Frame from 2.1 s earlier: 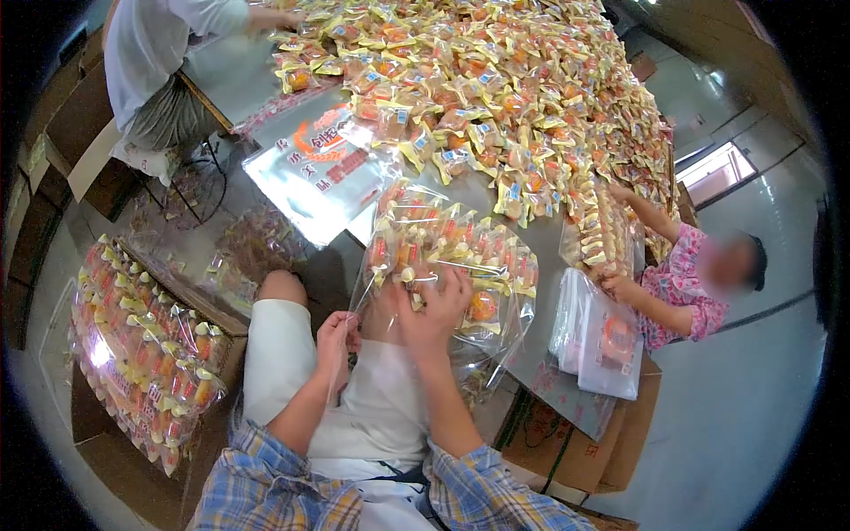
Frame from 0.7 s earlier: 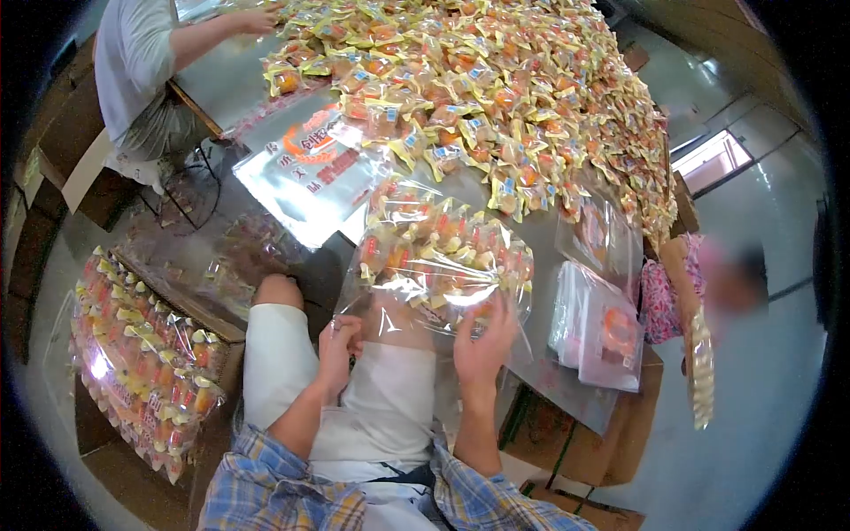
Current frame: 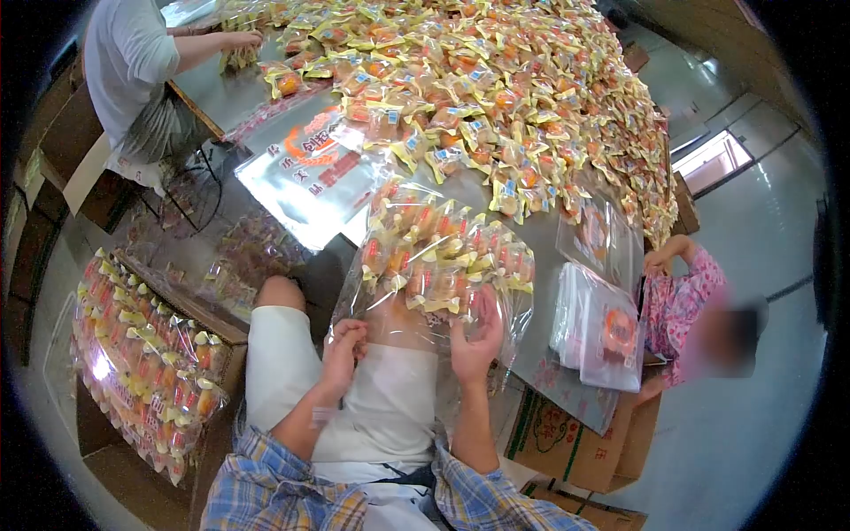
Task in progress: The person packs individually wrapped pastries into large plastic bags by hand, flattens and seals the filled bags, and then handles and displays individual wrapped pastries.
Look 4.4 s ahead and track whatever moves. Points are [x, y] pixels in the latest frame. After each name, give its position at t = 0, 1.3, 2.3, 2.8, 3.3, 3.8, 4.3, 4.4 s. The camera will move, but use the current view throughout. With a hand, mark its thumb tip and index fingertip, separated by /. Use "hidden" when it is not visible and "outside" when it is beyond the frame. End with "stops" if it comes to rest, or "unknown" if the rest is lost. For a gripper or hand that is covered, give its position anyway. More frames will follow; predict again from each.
clear plastic bag with rows of pastries: [438, 272] [437, 273] [445, 272] [459, 275] stops
left hand: [359, 327]/[365, 328] [358, 326]/[368, 326] [357, 320]/[359, 322] [337, 344]/[316, 323] [346, 363]/[331, 367] [334, 357]/[326, 364] [318, 354]/[311, 362] [319, 356]/[312, 364]
right hand: [457, 318]/[480, 291] [439, 312]/[459, 284] [398, 302]/[409, 269] [381, 282]/[373, 262] [365, 277]/[375, 254] [401, 292]/[422, 263] [426, 314]/[430, 286] [420, 300]/[427, 277]

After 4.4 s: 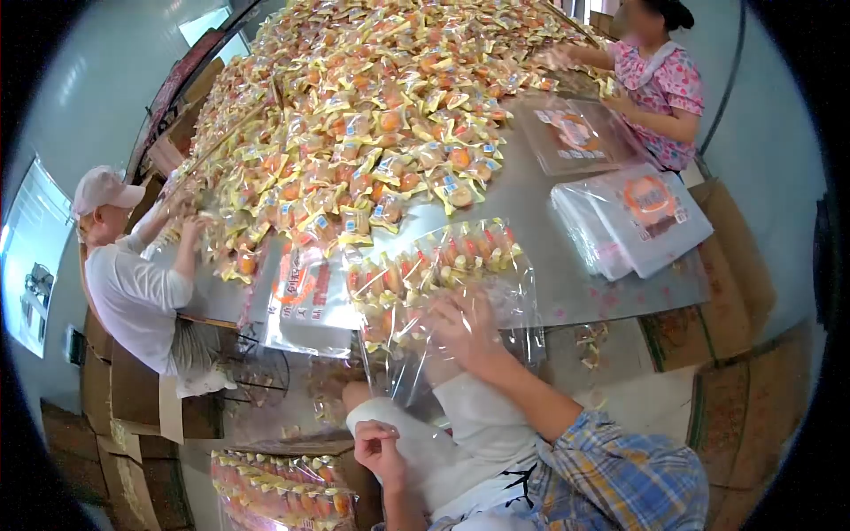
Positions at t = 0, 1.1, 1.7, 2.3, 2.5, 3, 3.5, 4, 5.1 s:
left hand: [386, 427]/[384, 435] [358, 414]/[357, 412] [415, 405]/[413, 400] [440, 415]/[435, 401] [443, 415]/[436, 403] [440, 415]/[436, 402] [441, 414]/[438, 405] [449, 412]/[444, 410] [463, 407]/[461, 404]
right hand: [437, 334]/[426, 315] [472, 320]/[463, 292] [450, 333]/[445, 302] [445, 343]/[450, 299] [438, 348]/[432, 311] [439, 335]/[443, 299] [430, 333]/[444, 286] [455, 380]/[448, 363] [351, 248]/[315, 201]

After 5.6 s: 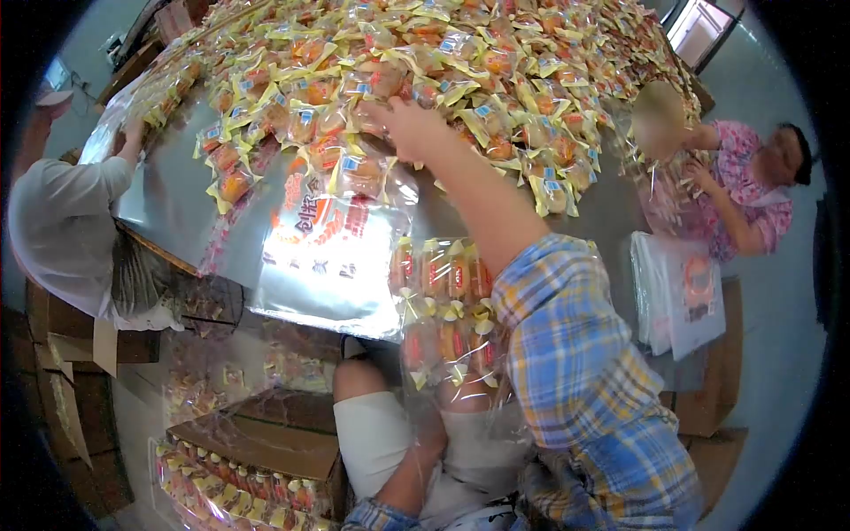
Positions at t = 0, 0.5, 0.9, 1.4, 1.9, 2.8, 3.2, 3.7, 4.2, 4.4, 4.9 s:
clear plastic bag with rows of pastries: [465, 319] [463, 314] [480, 314] [496, 308] [539, 395] [526, 347] [526, 347] [537, 352] [520, 343] stops
bunch of wrapped pastries: hidden hidden [392, 121] [510, 105] [670, 337] [661, 363] [635, 322] stops
single pastry in yellow-edged wrapper: hidden hidden hidden hidden hidden [535, 420] [563, 424] [575, 480] [606, 401] [622, 395] [601, 376]
left hand: [449, 418]/[447, 413] [448, 418]/[446, 414] [450, 416]/[448, 412] [465, 433]/[464, 425] [433, 526]/[434, 530] [561, 429]/[521, 402] [583, 447]/[573, 399] [587, 479]/[589, 457] [612, 424]/[598, 358] [620, 427]/[622, 356] [613, 396]/[597, 353]
right hand: [406, 156]/[364, 105] [396, 147]/[359, 109] [419, 134]/[376, 108] [525, 129]/[538, 64] [696, 355]/[674, 315] [663, 373]/[661, 344] [633, 333]/[653, 304] [639, 334]/[636, 312] [643, 335]/[630, 314] stops

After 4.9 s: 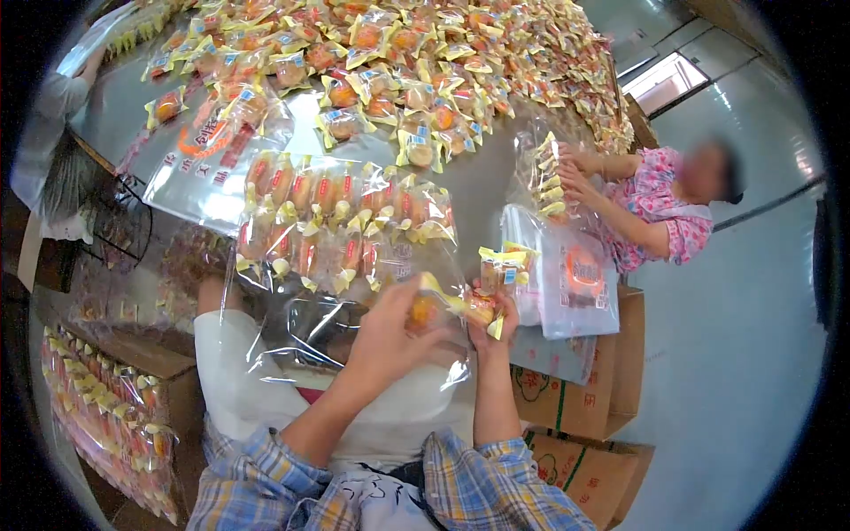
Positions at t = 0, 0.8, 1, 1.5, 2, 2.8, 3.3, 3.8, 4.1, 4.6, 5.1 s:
bunch of wrapped pastries: [498, 285] [496, 284] [502, 292] [388, 431] [358, 414] [392, 343] [382, 365] [408, 391] [413, 389] [429, 382] [416, 356]
single pastry in yellow-edged wrapper: [428, 305] [404, 264] [393, 269] [389, 260] [380, 260] hidden hidden hidden hidden hidden hidden
left hand: [443, 333]/[422, 278] [409, 302]/[418, 284] [396, 295]/[407, 282] [395, 285]/[402, 271] [380, 296]/[388, 286] [367, 310]/[401, 293] [368, 301]/[386, 295] [364, 301]/[385, 296] [380, 334]/[394, 299] [377, 332]/[399, 293] [372, 334]/[401, 303]
right hand: [501, 293]/[488, 273] [499, 292]/[492, 274] [505, 300]/[499, 281] [382, 467]/[396, 402] [358, 435]/[381, 380] [396, 365]/[409, 316] [383, 379]/[409, 333] [406, 396]/[430, 357] [408, 393]/[427, 355] [414, 389]/[438, 355] [399, 362]/[408, 359]

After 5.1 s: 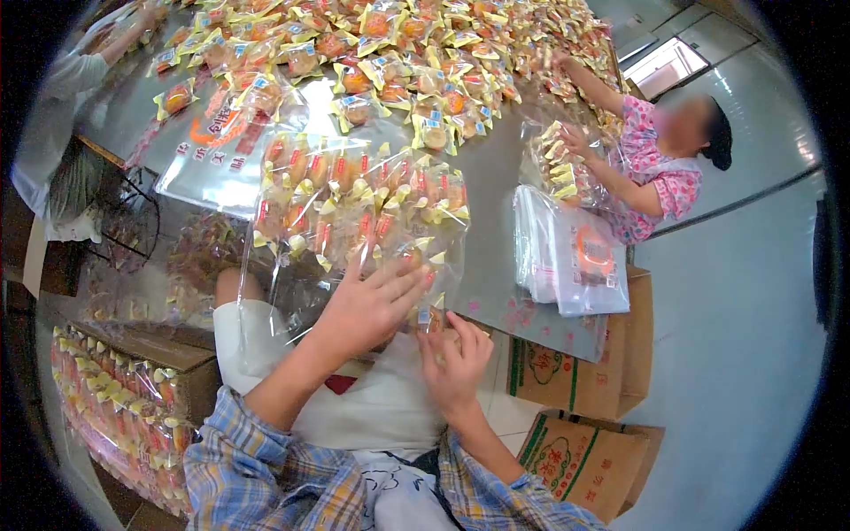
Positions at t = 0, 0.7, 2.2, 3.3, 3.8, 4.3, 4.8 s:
clear plastic bag with rows of pastries: [359, 235] [356, 235] [367, 232] [363, 225] [366, 229] [370, 232] [377, 238]
bunch of wrapped pastries: [441, 332] [445, 334] [447, 315] [452, 299] [466, 308] [495, 317] [503, 327]
left hand: [398, 311]/[427, 278] [412, 341]/[423, 325] [423, 340]/[431, 319] [425, 312]/[431, 285] [443, 313]/[450, 280] [447, 298]/[454, 266] [469, 283]/[466, 257]
right hand: [424, 339]/[434, 335] [446, 338]/[448, 322] [444, 319]/[454, 291] [443, 311]/[453, 286] [459, 313]/[462, 292] [466, 321]/[462, 309] [473, 331]/[471, 319]

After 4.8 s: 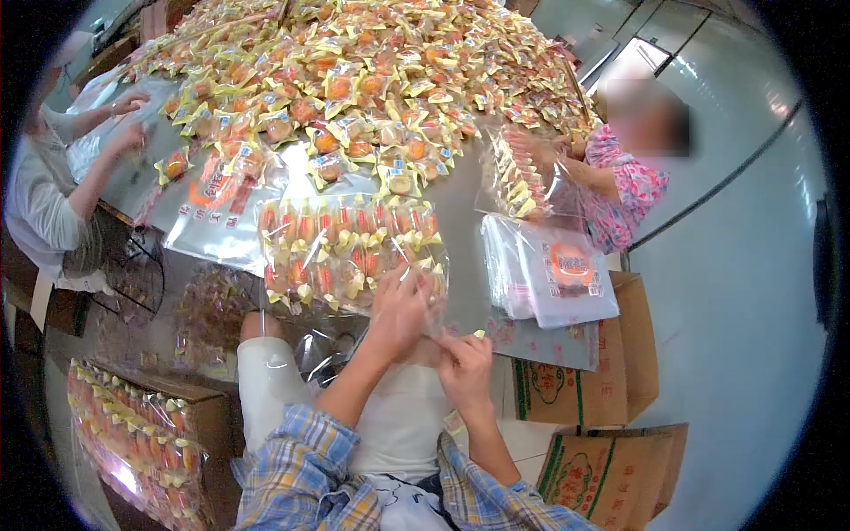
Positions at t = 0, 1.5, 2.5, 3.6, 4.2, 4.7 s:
clear plastic bag with rows of pastries: [351, 275] [367, 276] [380, 262] stops
bunch of wrapped pastries: [473, 341] hidden [474, 356] [467, 357] [495, 350] [508, 342]
left hand: [437, 305]/[430, 283] [411, 294]/[424, 269] [420, 295]/[445, 272] [414, 303]/[439, 268] [347, 265]/[357, 233] [337, 276]/[343, 251]
right hand: [446, 348]/[441, 337] [443, 354]/[445, 351] [456, 345]/[461, 333] [454, 346]/[457, 335] [480, 337]/[482, 331] [492, 330]/[496, 320]

